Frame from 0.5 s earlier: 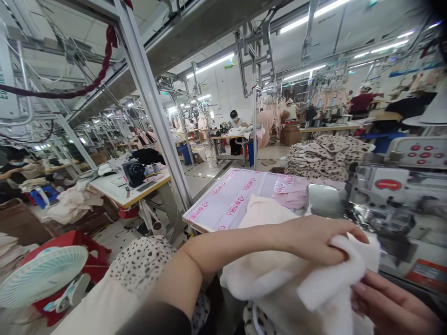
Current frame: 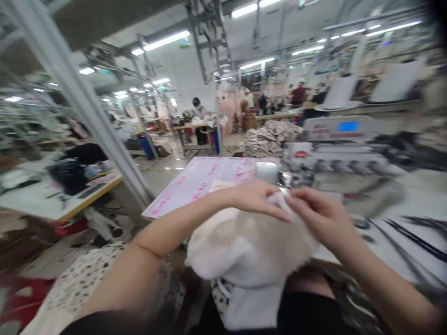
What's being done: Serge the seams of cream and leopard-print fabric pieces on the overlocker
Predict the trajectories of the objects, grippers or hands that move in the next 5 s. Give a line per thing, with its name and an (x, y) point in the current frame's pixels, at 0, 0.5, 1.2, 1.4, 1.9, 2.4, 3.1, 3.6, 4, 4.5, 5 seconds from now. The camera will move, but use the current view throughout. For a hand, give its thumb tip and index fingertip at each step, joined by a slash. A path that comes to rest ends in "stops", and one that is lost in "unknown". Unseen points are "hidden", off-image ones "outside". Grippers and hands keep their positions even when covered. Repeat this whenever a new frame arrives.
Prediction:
cream fleece fabric piece: (248, 244) (235, 200) (259, 241) (257, 245) (258, 238) (261, 240) (266, 234) (262, 235) (261, 237) (264, 228) (272, 229)
left hand: (291, 219)/(287, 210) (236, 120)/(239, 130) (294, 185)/(286, 189) (284, 188)/(283, 190) (285, 195)/(280, 194) (287, 191)/(284, 191) (289, 191)/(287, 193) (286, 187)/(285, 187) (284, 183)/(284, 183) (279, 185)/(269, 188) (278, 185)/(271, 189)
right hand: (291, 200)/(291, 202) (256, 244)/(253, 249) (287, 252)/(281, 238) (289, 255)/(285, 256) (282, 256)/(292, 269) (284, 255)/(295, 267) (303, 191)/(300, 194) (301, 192)/(302, 195) (303, 190)/(300, 192) (291, 241)/(301, 258) (305, 256)/(320, 278)

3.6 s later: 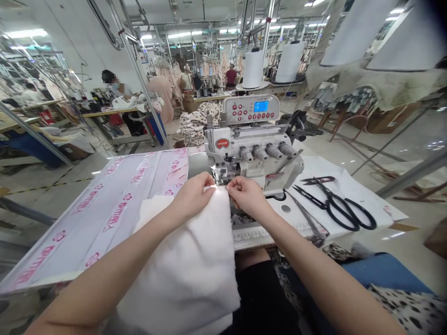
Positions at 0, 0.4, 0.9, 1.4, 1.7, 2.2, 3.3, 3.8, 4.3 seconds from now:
cream fleece fabric piece: (190, 262) (190, 263) (189, 254) (199, 252) (192, 253) (191, 246) (160, 198) (155, 198) (147, 197)
leopard-print and cream fabric piece: hidden hidden hidden hidden hidden hidden (200, 274) (190, 286) (192, 271)
left hand: (212, 188)/(213, 187) (211, 182)/(212, 181) (205, 187)/(196, 193) (205, 186)/(199, 193) (205, 177)/(198, 184) (204, 164)/(201, 165) (82, 179)/(78, 172) unknown
right hand: (229, 189)/(229, 192) (231, 185)/(229, 187) (222, 253)/(234, 268) (234, 274)/(250, 290) (229, 265)/(252, 279) (228, 236)/(245, 251) (220, 298)/(224, 270) outside/(187, 326) outside/(200, 298)

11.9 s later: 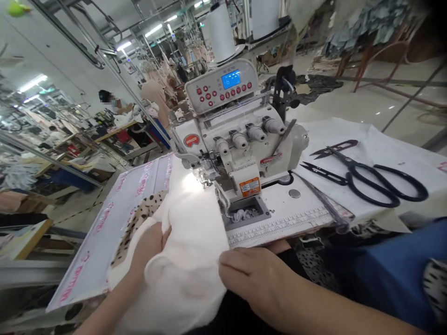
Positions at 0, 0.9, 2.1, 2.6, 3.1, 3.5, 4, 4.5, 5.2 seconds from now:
cream fleece fabric piece: (185, 247) (159, 223) (136, 262) (157, 207) (163, 204) (168, 200) (163, 210) (177, 203) (167, 202)
leopard-print and cream fabric piece: (142, 221) hidden outside (190, 295) (178, 270) (179, 263) (187, 279) (202, 257) (196, 267)
left hand: (171, 227)/(166, 236) (134, 191)/(134, 194) (168, 261)/(181, 232) (166, 244)/(169, 226) (152, 235)/(161, 226) (153, 235)/(161, 228) (204, 220)/(208, 196) (197, 206)/(206, 197) (205, 207)/(212, 193)
right hand: (237, 282)/(231, 293) (222, 212)/(207, 217) outside/(149, 301) outside (220, 252)/(210, 243) (223, 239)/(212, 231) (210, 238)/(198, 244) (218, 228)/(223, 235) (219, 217)/(220, 222)

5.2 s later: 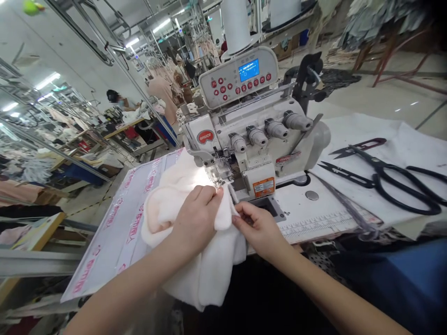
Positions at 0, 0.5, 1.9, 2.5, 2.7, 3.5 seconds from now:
cream fleece fabric piece: (178, 200) (181, 204) (175, 229) (183, 281) (182, 290) outside
leopard-print and cream fabric piece: (210, 270) (214, 286) hidden outside outside hidden
left hand: (217, 207)/(226, 192) (222, 230)/(232, 217) outside outside outside unknown
right hand: (232, 218)/(233, 222) (235, 242)/(238, 251) (162, 296)/(153, 281) outside outside unknown

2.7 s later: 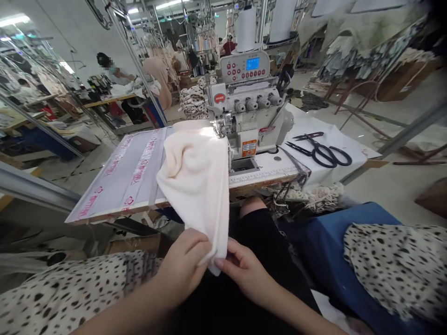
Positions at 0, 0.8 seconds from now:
cream fleece fabric piece: (198, 177) (194, 189)
left hand: (206, 252)/(211, 253) (207, 277)/(223, 274)
right hand: (216, 261)/(211, 254) (221, 272)/(223, 283)

